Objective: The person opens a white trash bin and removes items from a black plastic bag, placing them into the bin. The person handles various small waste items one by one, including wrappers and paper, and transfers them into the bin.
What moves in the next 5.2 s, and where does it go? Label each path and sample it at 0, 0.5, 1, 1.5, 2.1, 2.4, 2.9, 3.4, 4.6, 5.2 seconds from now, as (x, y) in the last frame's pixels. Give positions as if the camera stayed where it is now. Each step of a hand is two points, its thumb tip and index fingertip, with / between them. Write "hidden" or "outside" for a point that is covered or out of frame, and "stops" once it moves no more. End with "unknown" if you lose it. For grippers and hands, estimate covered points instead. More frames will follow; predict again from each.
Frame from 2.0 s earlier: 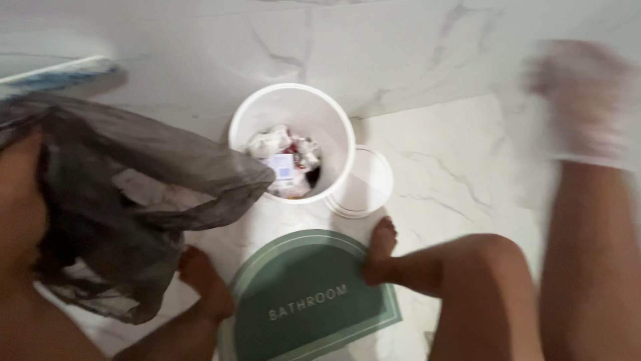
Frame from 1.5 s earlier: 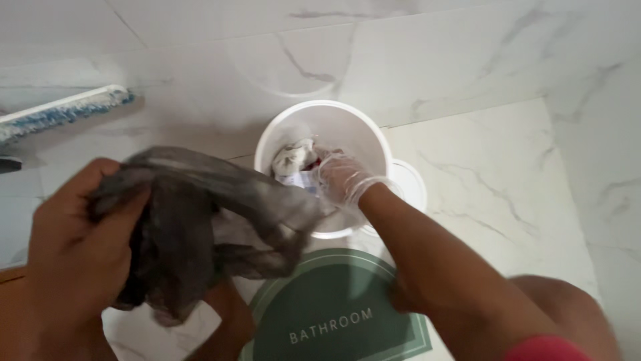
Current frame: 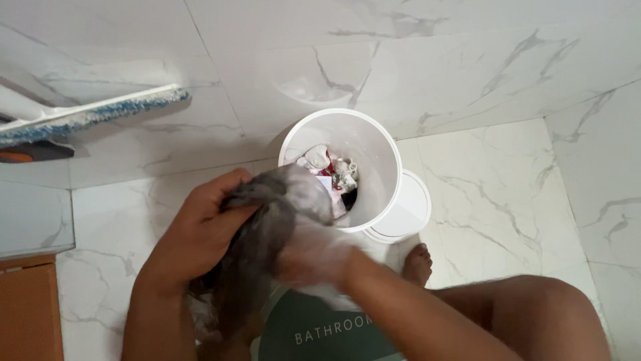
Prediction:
black plastic bag: (255, 241) (233, 230) (242, 225) (246, 226) (219, 220) (202, 219) (255, 203) (258, 205) (273, 210) (266, 210)
crumpled white tissue wad: (317, 157) (317, 157) (317, 157) (317, 157) (317, 157) (317, 157) (301, 159) (351, 164) hidden hidden
left hand: (259, 203)/(266, 199) (205, 171)/(208, 177) (195, 167)/(197, 178) (188, 177)/(195, 177) (171, 174)/(174, 177) (169, 173)/(171, 178) (234, 177)/(234, 173) (227, 150)/(231, 153) (253, 154)/(258, 159) (247, 146)/(254, 154)
right hand: (271, 263)/(267, 259) (310, 266)/(315, 246) (327, 221)/(319, 206) (331, 213)/(323, 197) (353, 186)/(355, 176) (318, 179)/(314, 169) (315, 183)/(304, 174) (379, 201)/(370, 162) (305, 231)/(313, 224) (296, 262)/(310, 255)

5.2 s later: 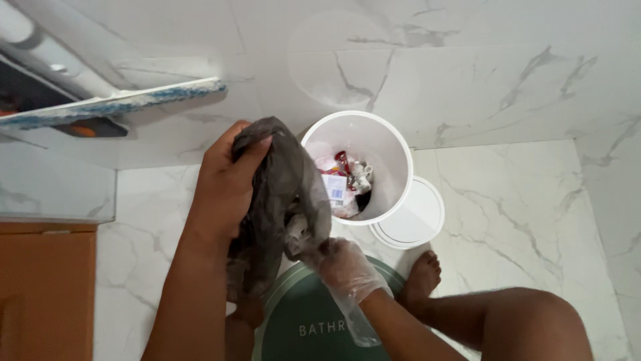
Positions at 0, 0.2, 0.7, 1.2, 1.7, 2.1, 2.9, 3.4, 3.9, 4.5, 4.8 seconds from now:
black plastic bag: (278, 201) (264, 205) (272, 213) (246, 211) (260, 200) (263, 199) (267, 218) (268, 204) (277, 204) (290, 204) (305, 196)
crumpled grey-white paper scrap: (361, 175) (361, 175) (361, 175) (361, 175) hidden hidden (291, 228) (286, 219) hidden hidden hidden
left hand: (265, 138)/(271, 146) (240, 138)/(247, 146) (229, 166)/(233, 167) (236, 165)/(241, 163) (245, 164)/(250, 163) (258, 167)/(260, 165) (275, 177)/(280, 172) (260, 158)/(260, 159) (258, 149)/(262, 150) (279, 149)/(282, 153) (293, 148)/(295, 153)
right hand: (302, 254)/(316, 251) (334, 225)/(328, 234) (360, 229)/(348, 229) (368, 184)/(365, 180) (333, 185)/(347, 167) (354, 192)/(355, 178) (293, 221)/(295, 221) (303, 235)/(297, 212) (396, 176)/(404, 185) (406, 199)/(411, 197) (408, 199)/(416, 200)

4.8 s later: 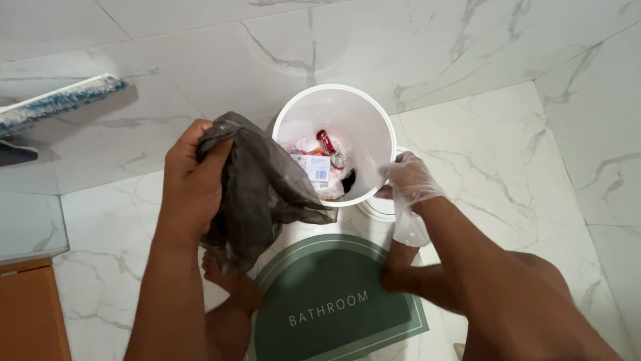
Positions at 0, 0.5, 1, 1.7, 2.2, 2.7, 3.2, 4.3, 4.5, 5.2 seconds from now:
black plastic bag: (255, 189) (250, 190) (235, 193) (256, 183) (251, 179) (239, 184) (239, 160) (224, 177) (226, 167) (220, 139)
red foil wrapper: (327, 142) (327, 142) (321, 144) (327, 140) (333, 150) hidden hidden (253, 179) (241, 165) (243, 150)
left hand: (229, 137)/(233, 142) (230, 138)/(234, 140) (228, 175)/(233, 157) (247, 130)/(250, 134) (239, 98)/(250, 107) (227, 102)/(232, 109) (221, 100)/(228, 110) (184, 88)/(193, 94) (179, 90)/(188, 95) (196, 92)/(201, 96)
right hand: (379, 168)/(389, 167) (362, 153)/(367, 149) (330, 163)/(322, 156) (334, 142)/(336, 134) (344, 158)/(341, 166) (283, 202)/(287, 204) (271, 189)/(269, 179) (347, 136)/(344, 144) (339, 162)/(341, 152) (316, 166)/(320, 162)

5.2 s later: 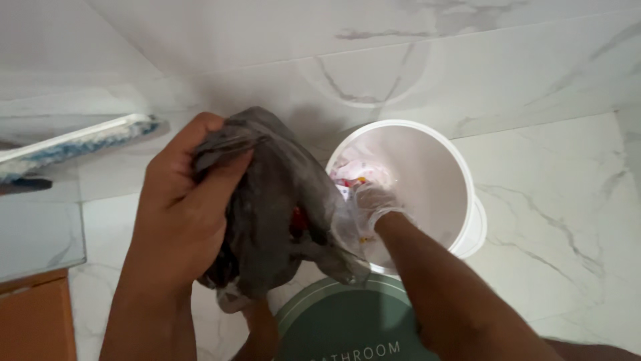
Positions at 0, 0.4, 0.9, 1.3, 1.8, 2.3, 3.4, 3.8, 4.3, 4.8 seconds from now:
black plastic bag: (272, 206) (267, 228) (284, 224) (289, 245) (308, 231) (297, 247) (293, 212) (300, 237) (313, 277) (309, 267)
red foil wrapper: (297, 219) (286, 212) hidden hidden hidden hidden hidden hidden hidden hidden
small white and blue carton: (344, 193) (403, 206) (351, 280) (335, 311) outside outside outside outside outside hidden
left hand: (249, 145)/(255, 151) (260, 154)/(258, 156) (263, 143)/(256, 144) (284, 139)/(279, 141) (306, 135)/(315, 147) (257, 142)/(273, 151) (244, 153)/(271, 157) (231, 150)/(237, 159) (205, 175)/(209, 183) (249, 184)/(256, 190)
right hand: (353, 190)/(357, 185) (423, 195)/(405, 186) (365, 261)/(347, 235) (329, 291)/(339, 234) (272, 228)/(281, 212) (404, 231)/(402, 235) (315, 258)/(315, 255) (408, 245)/(393, 238) (433, 274)/(424, 272) (431, 316)/(404, 288)

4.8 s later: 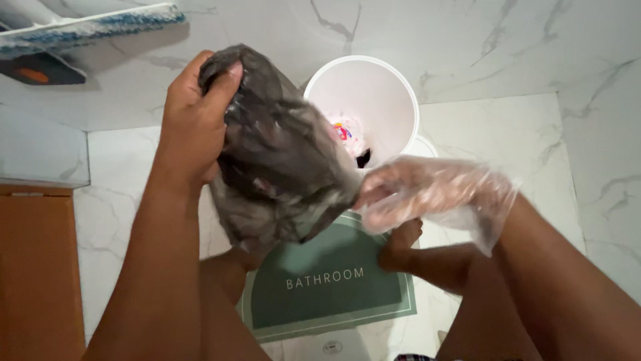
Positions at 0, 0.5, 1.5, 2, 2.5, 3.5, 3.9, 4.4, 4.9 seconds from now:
black plastic bag: (280, 155) (262, 168) (264, 154) (269, 163) (261, 187) (249, 151) (252, 129) (256, 140) (253, 156)
white pink-speckled wrapper with barcode: (350, 149) (350, 149) (331, 127) (350, 87) (321, 129) hidden hidden hidden hidden
white wrapper with red-pink label: (342, 132) (342, 132) (342, 132) (342, 132) (342, 132) (342, 132) (327, 144) (341, 134) (311, 162)
left hand: (236, 70)/(242, 78) (251, 105)/(252, 108) (268, 107)/(274, 102) (284, 108)/(293, 106) (292, 132)/(306, 128) (231, 104)/(235, 99) (231, 95)/(238, 85) (246, 91)/(253, 87) (262, 98)/(272, 88)
right hand: (376, 204)/(360, 197) (374, 145)/(374, 139) (347, 145)/(354, 147) (372, 148)/(368, 121) (328, 134)/(308, 141) (357, 130)/(364, 130) (319, 165)/(344, 127) (353, 134)/(357, 130) (318, 138)/(315, 133)

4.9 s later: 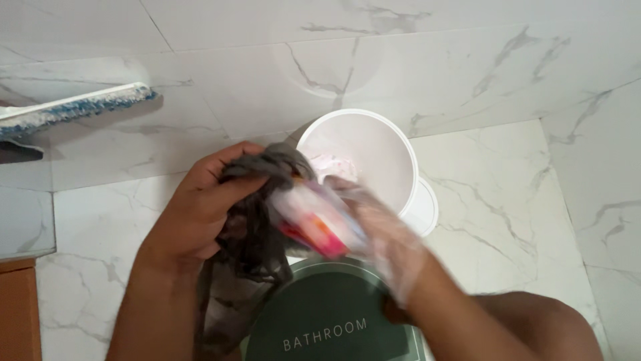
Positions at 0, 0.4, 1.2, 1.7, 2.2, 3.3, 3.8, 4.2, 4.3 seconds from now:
black plastic bag: (255, 236) (273, 227) (229, 217) (198, 211) (217, 217) (271, 191) (275, 201) (272, 210) (267, 201)
white wrapper with red-pink label: (314, 221) (294, 214) (248, 197) (228, 203) (232, 208) hidden hidden hidden hidden
thin white pink-speckled wrapper: (333, 166) (333, 166) (333, 166) (333, 166) (323, 185) (332, 186) (378, 176) (352, 169) (325, 201)
left hand: (261, 174)/(271, 162) (266, 191)/(277, 167) (176, 163)/(188, 158) (146, 167)/(153, 161) (171, 213)/(170, 189) (263, 163)/(260, 144) (263, 150)/(267, 143) (266, 152)/(272, 145) (264, 157)/(272, 145)
right hand: (319, 197)/(316, 191) (270, 189)/(267, 179) (309, 209)/(305, 185) (372, 199)/(372, 185) (341, 189)/(325, 181) (333, 185)/(326, 176) (385, 164)/(384, 161) (369, 171)/(371, 157) (304, 209)/(312, 183)

